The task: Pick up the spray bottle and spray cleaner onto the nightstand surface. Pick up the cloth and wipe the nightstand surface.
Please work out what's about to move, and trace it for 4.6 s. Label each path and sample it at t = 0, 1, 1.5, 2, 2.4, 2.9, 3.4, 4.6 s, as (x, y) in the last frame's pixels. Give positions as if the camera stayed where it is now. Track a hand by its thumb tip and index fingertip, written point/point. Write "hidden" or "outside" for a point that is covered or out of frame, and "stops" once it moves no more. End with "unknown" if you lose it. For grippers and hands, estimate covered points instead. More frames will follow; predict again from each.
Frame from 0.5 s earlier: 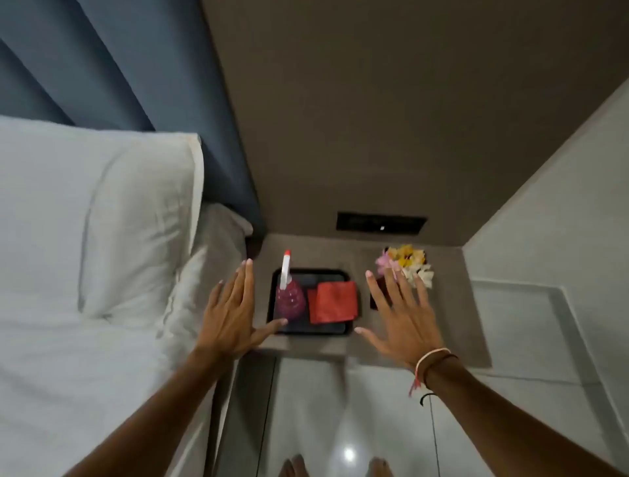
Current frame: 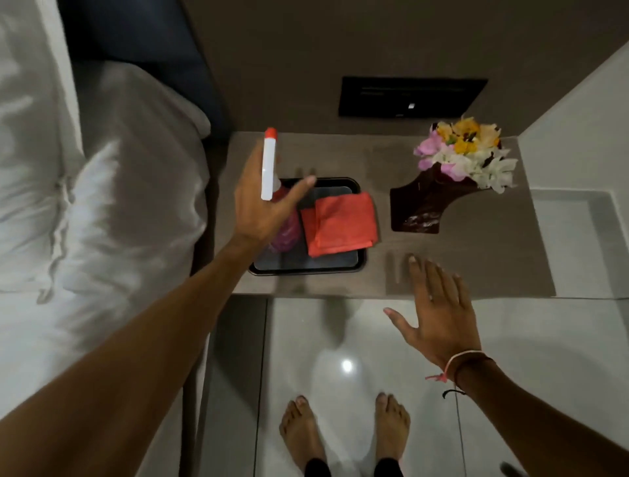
pink spray bottle with white and red trigger: (283, 211) (382, 364) (311, 296) (278, 199) (277, 205) (280, 182) stops
folded red cloth: (340, 224) (340, 224) (340, 224) (340, 224) (337, 219) (406, 278) (466, 278) (458, 194)
left hand: (310, 178)/(277, 149) (443, 274)/(424, 293) (323, 204)/(323, 227) (272, 127)/(274, 152) (297, 155)/(265, 138) (412, 176)/(365, 84) (481, 185)/(507, 128) (477, 149)/(495, 95)
right hand: (389, 307)/(418, 261) (493, 293)/(540, 246) (443, 302)/(476, 253) (367, 232)/(394, 209) (350, 223)/(359, 228) (437, 264)/(407, 258) (473, 277)/(462, 264) (452, 221)/(464, 181)

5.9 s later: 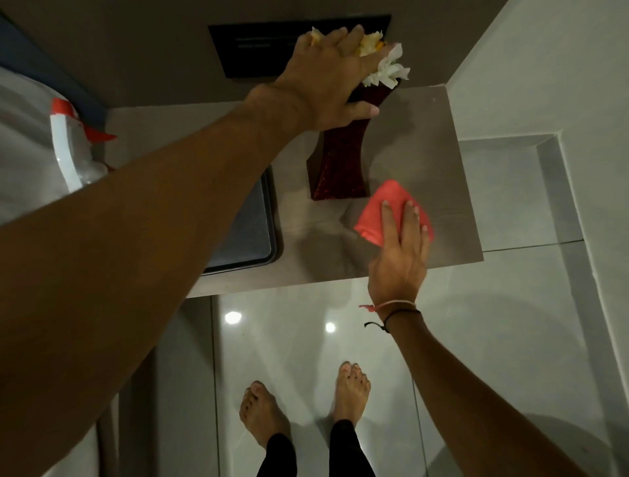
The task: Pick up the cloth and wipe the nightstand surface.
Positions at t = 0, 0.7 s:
folded red cloth: (392, 215) (320, 255)
left hand: (372, 106)/(386, 33) (378, 146)/(398, 76)
right hand: (385, 248)/(391, 205) (338, 262)/(314, 247)

